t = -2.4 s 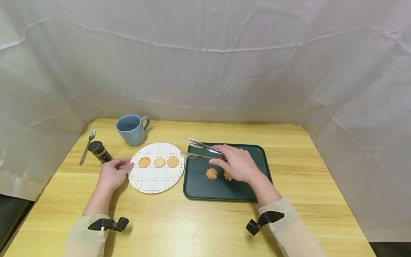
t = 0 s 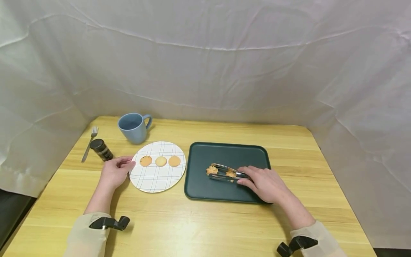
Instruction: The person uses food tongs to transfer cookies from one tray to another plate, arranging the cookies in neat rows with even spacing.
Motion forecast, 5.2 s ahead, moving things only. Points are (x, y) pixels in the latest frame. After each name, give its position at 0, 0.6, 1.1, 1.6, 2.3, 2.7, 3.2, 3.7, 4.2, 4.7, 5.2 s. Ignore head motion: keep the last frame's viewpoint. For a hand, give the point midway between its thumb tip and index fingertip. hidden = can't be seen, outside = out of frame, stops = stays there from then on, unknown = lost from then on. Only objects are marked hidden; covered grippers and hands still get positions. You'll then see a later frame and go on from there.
metal food tongs: (231, 174) (231, 174) (230, 174) (231, 172) (221, 167) (211, 166) (200, 167) (191, 170) (189, 170) (201, 167) (234, 166)
flower-shaped cookie: (212, 171) (212, 172) (212, 171) (212, 170) (201, 167) (192, 167) (180, 168) (173, 172) stops
right hand: (238, 176) (236, 176) (237, 175) (237, 174) (228, 171) (219, 169) (206, 170) (197, 171) (194, 172) (208, 170) (239, 172)

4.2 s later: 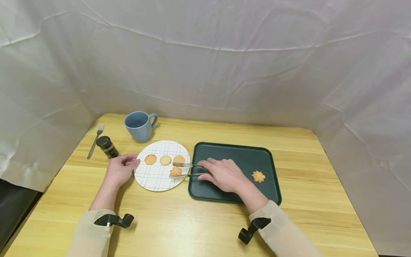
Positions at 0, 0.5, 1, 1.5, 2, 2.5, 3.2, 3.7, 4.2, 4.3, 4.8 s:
metal food tongs: (193, 170) (205, 167) (239, 167) (252, 177) (254, 179) (254, 177) (252, 176) (244, 173) (232, 169) (230, 170) (218, 168)
flower-shaped cookie: (236, 177) (236, 177) (236, 177) (236, 177) (235, 175) (234, 173) (231, 171) (223, 169) (212, 167) (210, 167) (198, 166)
right hand: (199, 171) (213, 170) (244, 173) (257, 180) (261, 182) (261, 180) (259, 179) (251, 177) (240, 174) (238, 173) (226, 172)

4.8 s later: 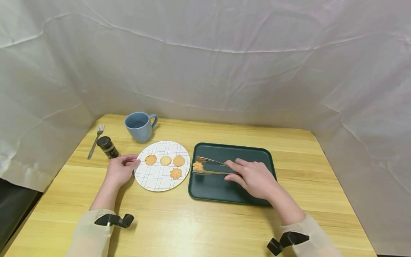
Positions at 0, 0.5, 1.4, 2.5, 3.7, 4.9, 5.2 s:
metal food tongs: (218, 168) (206, 169) (183, 171) (179, 172) (196, 169) (245, 165) (253, 165)
flower-shaped cookie: (198, 166) (186, 168) (164, 173) (160, 173) stops
right hand: (226, 172) (212, 172) (190, 172) (184, 171) (204, 170) (248, 169) (255, 169)

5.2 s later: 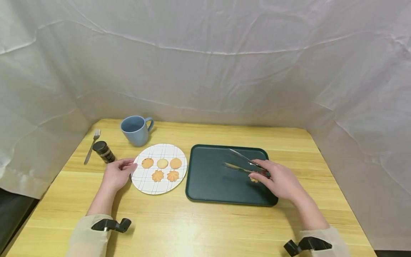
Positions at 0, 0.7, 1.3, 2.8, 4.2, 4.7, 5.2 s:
metal food tongs: (249, 165) (264, 170) (274, 176) (275, 180) (267, 174) (259, 171) (250, 167)
flower-shaped cookie: (254, 178) (254, 178) (254, 178) (255, 174) (246, 169) (238, 166) (229, 164)
right hand: (251, 168) (267, 173) (277, 179) (280, 184) (271, 177) (263, 174) (255, 171)

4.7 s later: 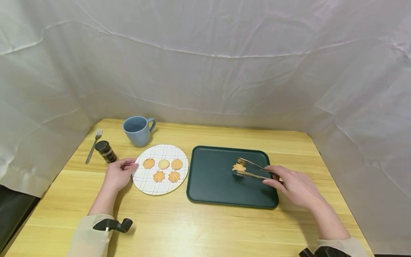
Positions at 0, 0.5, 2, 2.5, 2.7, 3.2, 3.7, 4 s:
metal food tongs: (260, 173) (251, 169) (227, 166) (211, 166) (204, 166) (190, 169) (178, 168) (172, 167)
flower-shaped cookie: (239, 168) (230, 166) (206, 165) (191, 166) (184, 167) (171, 170) (159, 170) (152, 169)
right hand: (264, 176) (256, 173) (232, 170) (217, 169) (210, 169) (196, 171) (184, 168) (177, 168)

